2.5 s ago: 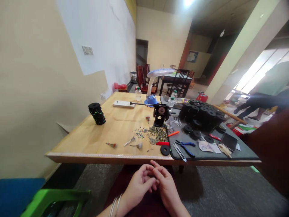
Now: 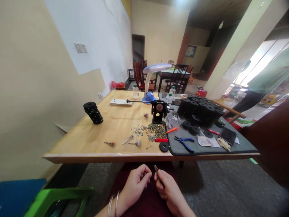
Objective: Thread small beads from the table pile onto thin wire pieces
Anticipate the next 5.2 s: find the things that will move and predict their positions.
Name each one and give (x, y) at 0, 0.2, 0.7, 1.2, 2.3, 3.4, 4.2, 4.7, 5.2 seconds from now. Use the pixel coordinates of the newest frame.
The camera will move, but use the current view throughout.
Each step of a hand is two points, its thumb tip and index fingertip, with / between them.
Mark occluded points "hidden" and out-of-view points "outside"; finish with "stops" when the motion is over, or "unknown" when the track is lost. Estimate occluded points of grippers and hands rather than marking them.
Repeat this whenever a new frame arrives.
silver thread snips: (158, 175) (159, 172) (178, 148) (178, 144) stops
left hand: (152, 173)/(151, 179) (152, 172)/(150, 178) (147, 166)/(146, 171) (136, 162)/(136, 161) (118, 167)/(121, 166) (118, 169)/(123, 160) (119, 167)/(122, 154) stops
right hand: (159, 169)/(156, 179) (159, 169)/(157, 179) (176, 146)/(177, 146) (158, 154)/(157, 150) (133, 154)/(132, 157) (124, 152)/(124, 154) (138, 153)/(137, 155) (143, 153)/(142, 155) (144, 153)/(142, 155)

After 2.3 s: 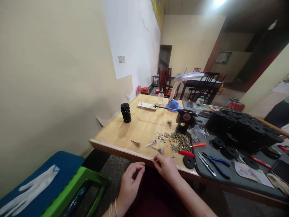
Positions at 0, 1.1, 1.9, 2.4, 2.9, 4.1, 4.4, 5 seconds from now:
thin wire piece with beads: (173, 157) (173, 157) hidden hidden hidden (161, 163) (165, 164) (167, 167)
left hand: (143, 169)/(144, 169) (141, 171)/(146, 164) (141, 169)/(146, 157) (141, 169)/(146, 157) (142, 169)/(145, 157) (163, 164)/(162, 169) (166, 162)/(162, 166) (171, 170)/(165, 173)
right hand: (155, 160)/(154, 163) (147, 155)/(147, 158) (161, 160)/(159, 163) (165, 162)/(164, 164) (166, 162)/(164, 164) (164, 164)/(164, 167) (170, 162)/(167, 166) (169, 171)/(169, 172)

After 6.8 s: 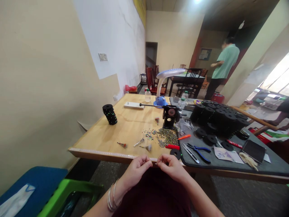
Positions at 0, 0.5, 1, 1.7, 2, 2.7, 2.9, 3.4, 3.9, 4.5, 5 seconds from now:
thin wire piece with beads: (155, 163) (155, 163) (150, 162) (151, 169) (157, 164) (163, 163) (164, 165) (165, 167) (168, 163) stops
left hand: (153, 162)/(150, 166) (150, 161)/(148, 166) (143, 157)/(141, 164) (139, 169)/(140, 173) (149, 167)/(152, 165) (163, 165)/(162, 165) (167, 167)/(165, 171) (164, 167)/(159, 171) (160, 170)/(157, 174) (170, 165)/(166, 169) (163, 169)/(160, 174)
right hand: (158, 164)/(159, 166) (159, 163)/(159, 166) (158, 169)/(159, 172) (164, 165)/(164, 162) (165, 164)/(165, 163) (164, 163)/(162, 161) (163, 163)/(161, 162) (167, 165)/(168, 170) (172, 159)/(175, 164) (168, 164)/(171, 168) (172, 161)/(175, 166)

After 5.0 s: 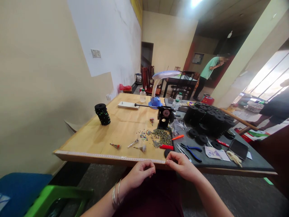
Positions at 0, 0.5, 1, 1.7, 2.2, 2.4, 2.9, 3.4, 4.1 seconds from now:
left hand: (157, 170)/(154, 174) (161, 170)/(161, 165) (160, 167)/(158, 171) (162, 166)/(161, 167) (158, 168)/(156, 172) (157, 169)/(157, 172) (162, 167)/(160, 171) (160, 169)/(158, 173) (160, 172)/(158, 176)
right hand: (166, 161)/(169, 166) (161, 161)/(166, 167) (163, 162)/(167, 167) (160, 161)/(166, 167) (165, 161)/(170, 165) (163, 162)/(168, 166) (161, 165)/(165, 169) (165, 162)/(170, 166) (165, 163)/(169, 167)

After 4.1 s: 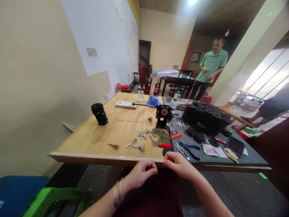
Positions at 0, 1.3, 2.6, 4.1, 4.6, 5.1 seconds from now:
black foam spool: (167, 151) (167, 151) (160, 170) (153, 160) (151, 161) (150, 158)
thin wire piece with beads: (161, 165) (160, 175) hidden hidden hidden hidden
left hand: (158, 170)/(156, 175) (156, 176)/(155, 180) (158, 181)/(158, 159) (153, 166)/(153, 154) (149, 159)/(150, 157) (147, 154)/(149, 155)
right hand: (164, 161)/(167, 166) (166, 172)/(167, 178) (163, 164)/(158, 164) (159, 175)/(163, 180) (160, 188)/(161, 194) (160, 197)/(159, 204)

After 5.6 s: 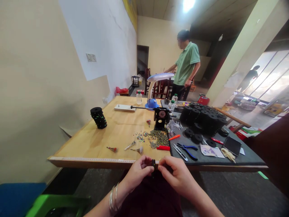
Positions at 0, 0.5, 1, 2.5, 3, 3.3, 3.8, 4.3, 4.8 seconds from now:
black foam spool: (154, 167) (156, 175) (157, 172) (163, 169) (162, 171) (163, 171) (159, 172) (158, 173) (157, 177)
left hand: (154, 169)/(153, 163) (153, 180)/(156, 166) (154, 178)/(156, 165) outside unknown
right hand: (160, 167)/(160, 173) (160, 166)/(162, 169) (159, 170)/(157, 171) (163, 171)/(162, 171) (163, 174)/(162, 173) (163, 172)/(162, 171) (161, 177)/(160, 178) (161, 176)/(158, 175) (165, 175)/(164, 178)

